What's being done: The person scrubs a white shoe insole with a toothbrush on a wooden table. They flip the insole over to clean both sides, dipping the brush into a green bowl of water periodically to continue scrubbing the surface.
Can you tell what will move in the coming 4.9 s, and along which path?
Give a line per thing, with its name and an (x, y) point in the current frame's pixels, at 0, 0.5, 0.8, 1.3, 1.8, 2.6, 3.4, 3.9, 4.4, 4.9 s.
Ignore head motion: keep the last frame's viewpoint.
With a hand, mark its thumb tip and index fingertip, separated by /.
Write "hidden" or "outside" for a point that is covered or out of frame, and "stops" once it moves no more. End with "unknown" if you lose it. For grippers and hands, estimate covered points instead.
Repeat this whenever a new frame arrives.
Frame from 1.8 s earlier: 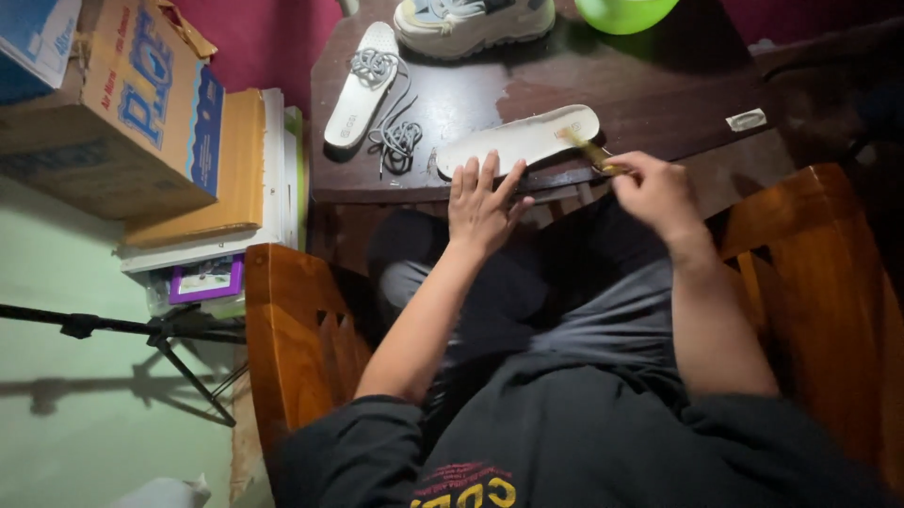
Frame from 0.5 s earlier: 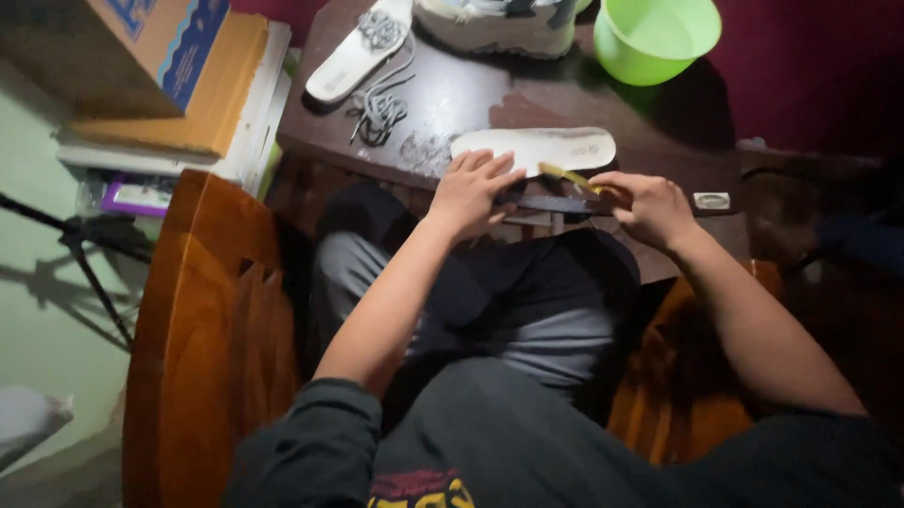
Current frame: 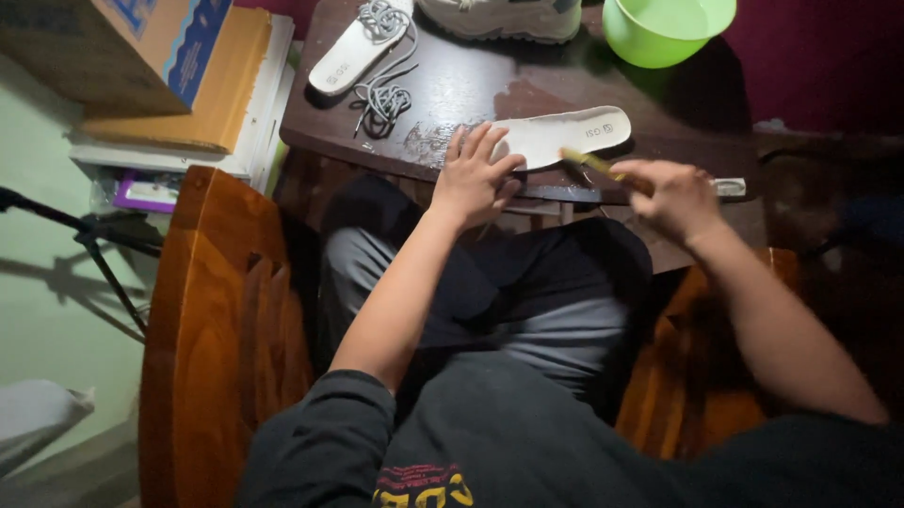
white shoe insole: (548, 137) (555, 155) (565, 156) (567, 154) (568, 151) (571, 143) (565, 142) (574, 150) (566, 164) (587, 170)
yellow toothbrush: (602, 168) (604, 159) (607, 165) (588, 180) (558, 189) (539, 168) (540, 151) (530, 130) (531, 147) (580, 117)
left hand: (518, 186)/(519, 160) (512, 182)/(514, 170) (513, 180)/(510, 168) (514, 182)/(515, 162) (504, 183)/(508, 170) (502, 172)/(495, 164) (500, 176)/(488, 170) (533, 223)/(535, 173) (534, 210)/(535, 171) (537, 212)/(543, 166)
right hand: (632, 193)/(615, 169) (634, 182)/(623, 166) (642, 191)/(627, 167) (621, 202)/(604, 182) (590, 208)/(576, 191) (568, 178)/(557, 168) (562, 168)/(554, 150) (553, 142)/(548, 131) (556, 159)/(552, 143) (596, 137)/(589, 120)

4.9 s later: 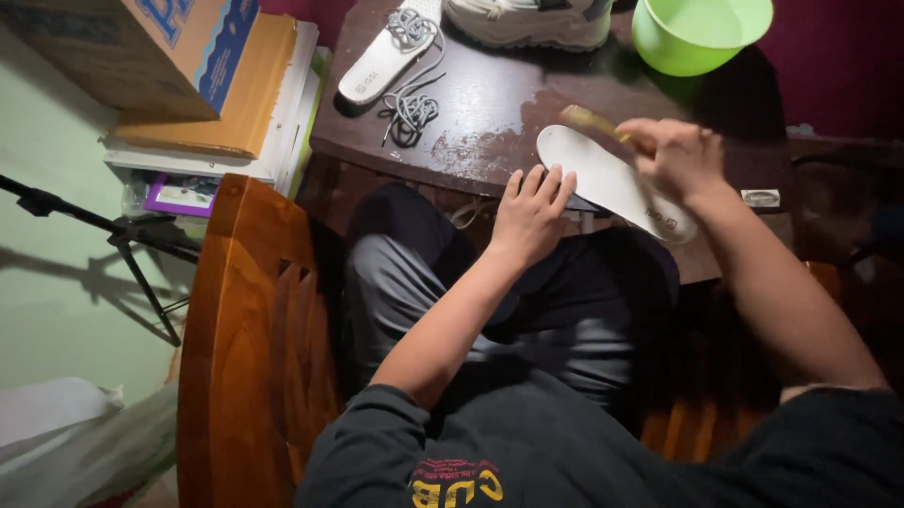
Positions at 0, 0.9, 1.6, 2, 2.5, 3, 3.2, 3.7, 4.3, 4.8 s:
white shoe insole: (614, 182) (603, 173) (599, 165) (609, 159) (615, 145) (620, 138) (613, 141) stops
yellow toothbrush: (609, 128) (590, 130) (600, 141) (572, 178) (578, 175) (601, 171) (620, 151) (626, 146) (626, 147) (639, 141)
left hand: (562, 222)/(570, 177) (566, 217)/(572, 177) (562, 206)/(573, 178) (570, 221)/(575, 182) (583, 222)/(590, 184) (566, 217)/(572, 183) (561, 221)/(571, 184) (557, 220)/(570, 184) (556, 225)/(570, 187) (552, 232)/(568, 186)
right hand: (624, 148)/(618, 131) (611, 151)/(600, 139) (628, 167)/(616, 158) (600, 197)/(587, 184) (600, 197)/(592, 184) (625, 198)/(611, 178) (643, 176)/(632, 162) (643, 166)/(638, 154) (640, 172)/(636, 157) (656, 165)/(651, 151)

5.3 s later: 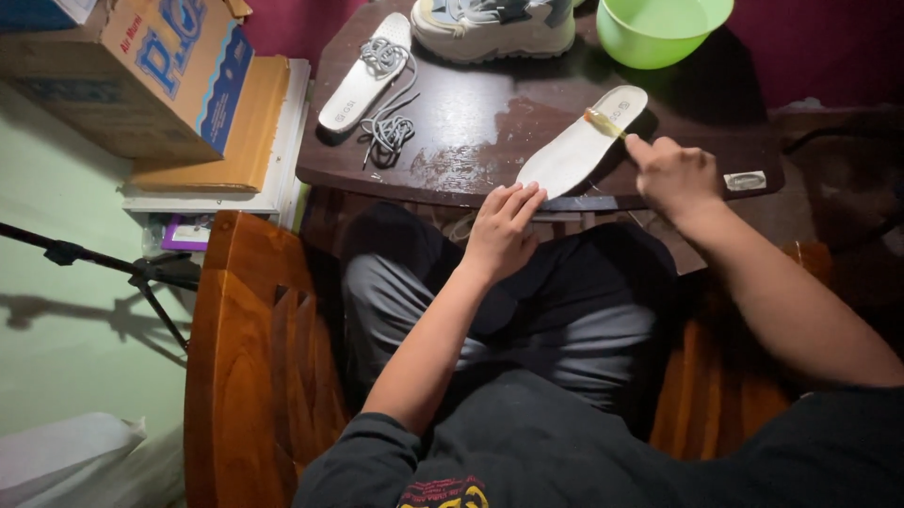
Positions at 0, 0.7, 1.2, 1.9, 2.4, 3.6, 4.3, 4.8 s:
yellow toothbrush: (620, 134) (589, 166) (581, 180) (590, 193) (608, 194) (651, 141) (582, 207) (572, 205)
right hand: (651, 163)/(628, 142) (620, 188)/(606, 167) (610, 201)/(592, 183) (625, 213)/(608, 197) (646, 210)/(624, 194) (670, 165)/(660, 150) (618, 234)/(600, 210) (597, 231)/(585, 209)

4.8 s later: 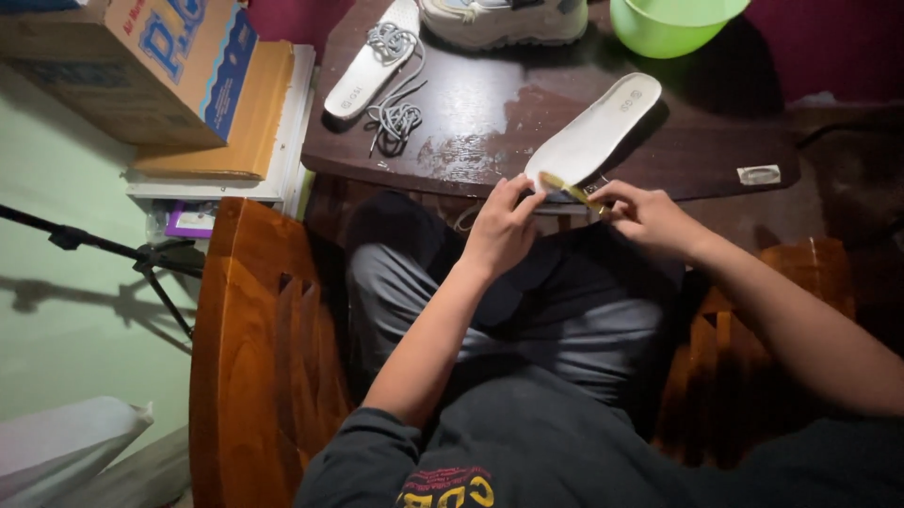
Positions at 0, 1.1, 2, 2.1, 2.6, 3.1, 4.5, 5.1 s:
white shoe insole: (592, 134) (590, 139) (573, 146) (576, 150) (572, 152) (572, 154) (572, 154) (594, 139)
yellow toothbrush: (579, 196) (653, 141) (657, 144) (623, 169) (646, 149) (660, 153) (637, 132) (605, 159)
left hand: (534, 222)/(541, 194) (532, 207)/(555, 190) (550, 201)/(580, 179) (547, 206)/(581, 183) (538, 207)/(574, 184) (539, 206)/(575, 185) (554, 206)/(578, 186) (577, 173)/(585, 169)
right hand: (604, 223)/(592, 201) (674, 162)/(667, 148) (672, 163)/(669, 149) (648, 190)/(641, 173) (664, 171)/(655, 157) (683, 174)/(671, 160) (656, 156)/(650, 143) (630, 182)/(618, 163)

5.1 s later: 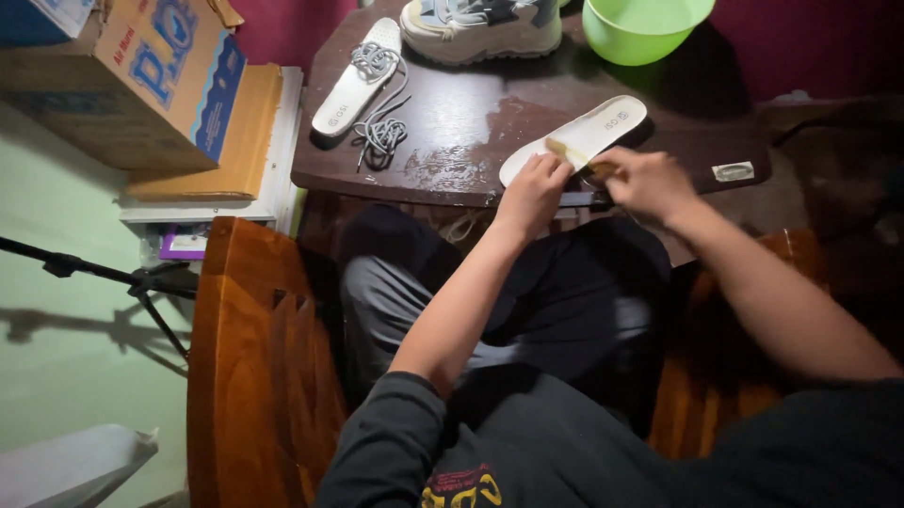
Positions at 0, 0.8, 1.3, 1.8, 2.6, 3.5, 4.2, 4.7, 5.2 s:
white shoe insole: (573, 143) (558, 145) (547, 132) (554, 152) (556, 155) (562, 158) stops
yellow toothbrush: (585, 161) (633, 143) (632, 116) (582, 155) (580, 158) (610, 146) (624, 128) (634, 123) (648, 136)
left hand: (559, 176)/(566, 171) (521, 184)/(526, 175) (492, 135)/(487, 149) (532, 194)/(515, 166) (539, 199)/(514, 171) (538, 201)/(517, 173) stops
right hand: (610, 181)/(598, 164) (656, 167)/(649, 150) (653, 148)/(648, 127) (611, 176)/(603, 167) (607, 185)/(591, 165) (641, 168)/(625, 153) (635, 146)/(628, 134) (654, 142)/(647, 131) (657, 153)/(652, 142)

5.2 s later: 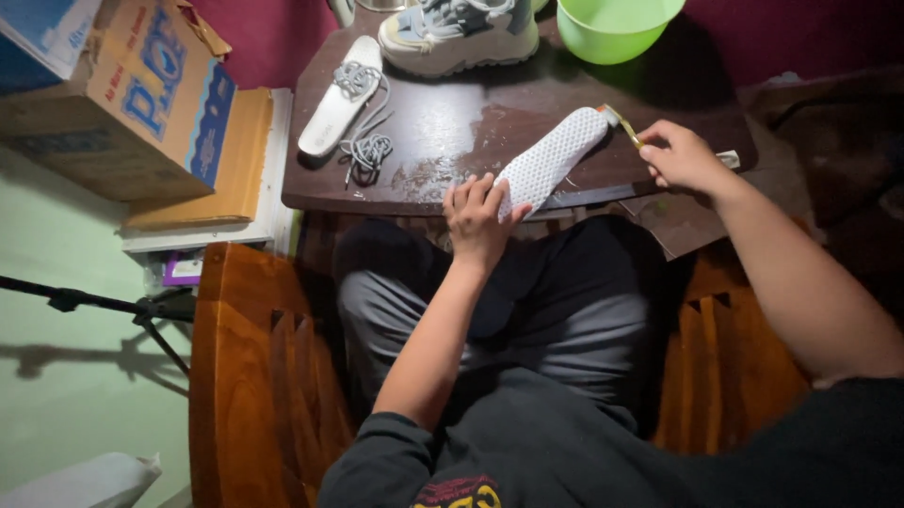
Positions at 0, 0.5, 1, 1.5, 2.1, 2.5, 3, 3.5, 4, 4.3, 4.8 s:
white shoe insole: (548, 161) (571, 155) (542, 157) (523, 157) (525, 160) (518, 165) (505, 154) (506, 155) (501, 155) (498, 162) (500, 171)
yellow toothbrush: (631, 134) (632, 149) (572, 185) (569, 188) (564, 185) (595, 144) (589, 183) (572, 187) (565, 177) (589, 181) (603, 145)
left hand: (529, 206)/(504, 184) (570, 202)/(565, 162) (554, 197)/(541, 157) (521, 201)/(517, 160) (499, 192)/(519, 163) (509, 195)/(513, 170) (525, 176)/(495, 166) (524, 175)/(500, 158) (522, 176)/(495, 166) (524, 177)/(494, 169) (514, 209)/(514, 170)
right hand: (642, 150)/(636, 140) (624, 156)/(631, 144) (585, 204)/(581, 189) (589, 211)/(584, 196) (584, 200)/(577, 188) (612, 167)/(606, 152) (608, 200)/(603, 191) (582, 205)/(582, 187) (576, 200)/(575, 185) (603, 198)/(605, 186) (624, 171)/(618, 150)

